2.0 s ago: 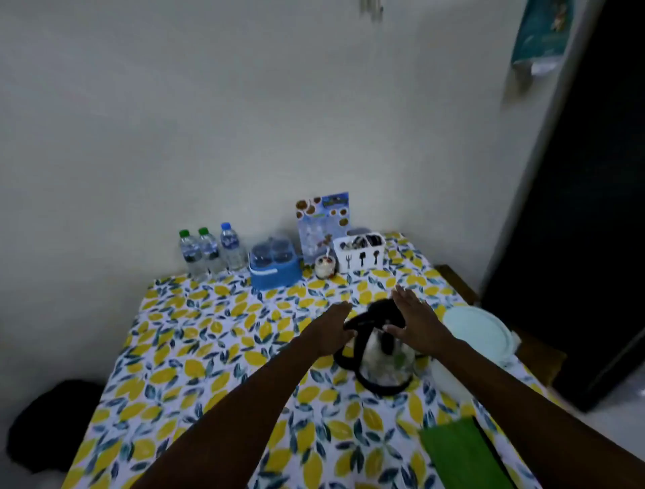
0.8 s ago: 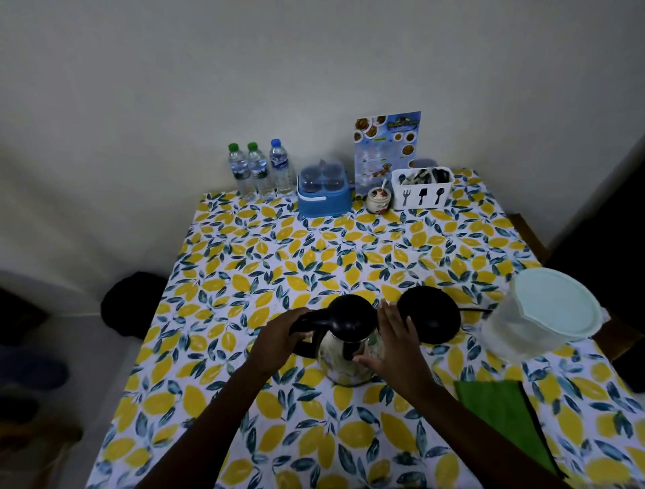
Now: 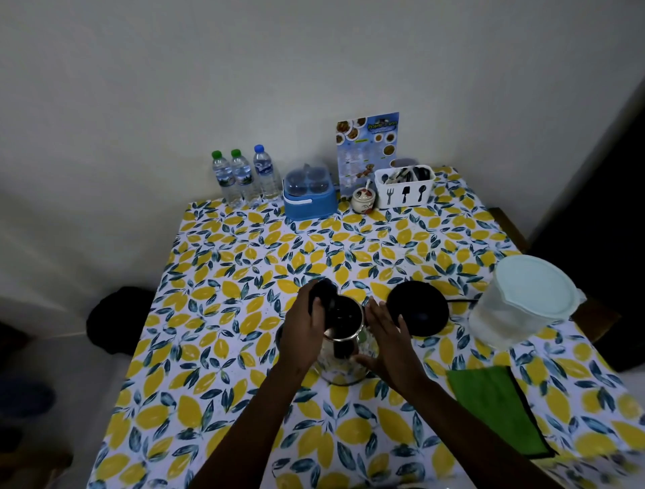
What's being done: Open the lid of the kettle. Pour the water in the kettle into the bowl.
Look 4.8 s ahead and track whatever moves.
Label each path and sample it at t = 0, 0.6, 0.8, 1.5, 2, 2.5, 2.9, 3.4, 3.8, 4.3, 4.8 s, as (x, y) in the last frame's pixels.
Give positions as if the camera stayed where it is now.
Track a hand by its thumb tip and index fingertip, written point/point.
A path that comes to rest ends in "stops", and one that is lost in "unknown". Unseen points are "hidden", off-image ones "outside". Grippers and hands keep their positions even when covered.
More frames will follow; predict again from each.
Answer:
clear plastic pitcher with mint lid: (522, 300) (522, 300) (522, 300) (522, 300) (520, 301) (465, 303) (414, 287) (397, 283) stops
left hand: (317, 297)/(320, 281) (295, 316)/(283, 290) (356, 330)/(355, 303) (545, 325)/(539, 291) (539, 330)/(534, 295) (490, 336)/(485, 274) (433, 314)/(406, 256) (415, 305)/(372, 258) stops
right hand: (349, 355)/(367, 306) (355, 366)/(368, 318) (389, 373)/(408, 330) (591, 310)/(591, 303) (550, 290)/(565, 313) (498, 278)/(513, 303) (426, 245)/(452, 261) (393, 240)/(420, 252) stops

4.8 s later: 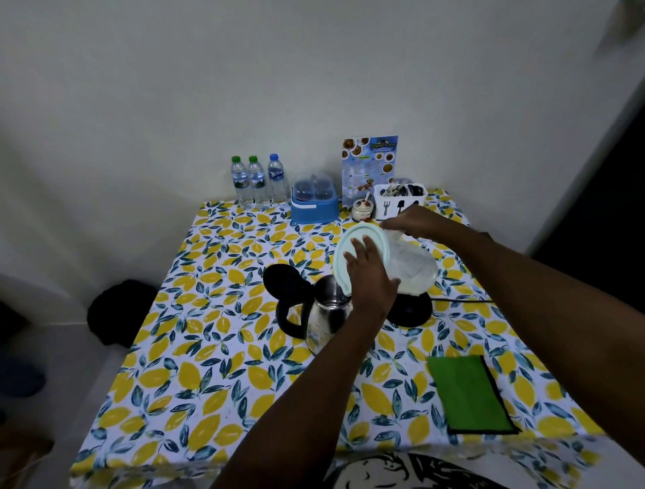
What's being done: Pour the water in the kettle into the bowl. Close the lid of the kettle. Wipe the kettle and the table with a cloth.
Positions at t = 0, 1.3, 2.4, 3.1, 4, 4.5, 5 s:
steel electric kettle with black lid and handle: (326, 315) (326, 315) (326, 315) (338, 322) (331, 316) (331, 316) (329, 323)
clear plastic pitcher with mint lid: (387, 262) (488, 291) (495, 294) stops
green cloth with black trim: (471, 394) (471, 394) (471, 394) (471, 394) (469, 385) (428, 336) (317, 288)
left hand: (399, 279)/(363, 237) (507, 310)/(511, 274) (289, 278)/(265, 263) (349, 295)/(347, 277) (432, 366)/(430, 349) (397, 324)/(399, 311) (306, 297)/(304, 289)
right hand: (380, 225)/(402, 236) (526, 279)/(517, 288) (358, 322)/(377, 285) (353, 324)/(368, 292) (445, 389)/(454, 367) (429, 327)/(428, 317) (313, 278)/(321, 273)

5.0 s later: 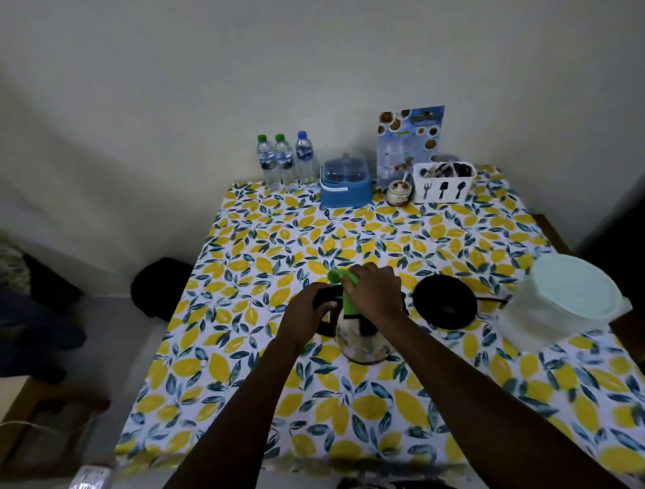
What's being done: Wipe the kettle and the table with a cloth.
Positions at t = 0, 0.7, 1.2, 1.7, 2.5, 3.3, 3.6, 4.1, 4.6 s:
steel electric kettle with black lid and handle: (360, 325) (365, 316) (360, 315) (365, 312) (364, 314) (369, 270) stops
green cloth with black trim: (348, 289) (351, 276) (397, 309) (363, 335) (400, 325) (415, 333) (355, 333) (406, 341) (438, 345)
left hand: (336, 301)/(334, 291) (338, 300)/(338, 286) (339, 300)/(342, 283) (338, 303)/(342, 284) (334, 303)/(331, 290) (333, 291)/(317, 275) (307, 344)/(299, 320) (328, 351)/(325, 329) (389, 351)/(391, 331)
right hand: (343, 279)/(353, 273) (371, 276)/(367, 289) (399, 311)/(397, 314) (386, 333)/(362, 324) (412, 320)/(402, 332) (389, 338)/(395, 319) (341, 348)/(337, 327) (389, 347)/(387, 332) (437, 347)/(434, 334)

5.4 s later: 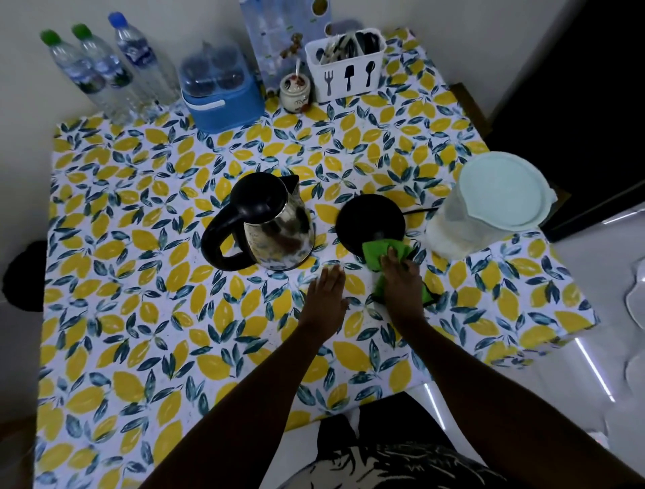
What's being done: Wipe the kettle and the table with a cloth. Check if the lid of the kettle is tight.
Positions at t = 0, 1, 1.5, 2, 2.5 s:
steel electric kettle with black lid and handle: (270, 222) (270, 222) (270, 222) (268, 231) (359, 206)
green cloth with black trim: (393, 265) (426, 305) (425, 328) stops
left hand: (346, 297)/(340, 269) (356, 326)/(349, 292) (252, 265)/(240, 239) (227, 237)/(217, 215) (328, 195)/(321, 178)
right hand: (393, 286)/(388, 265) (410, 322)/(414, 297) (300, 260)/(307, 210) (265, 243)/(259, 182) (356, 213)/(371, 147)

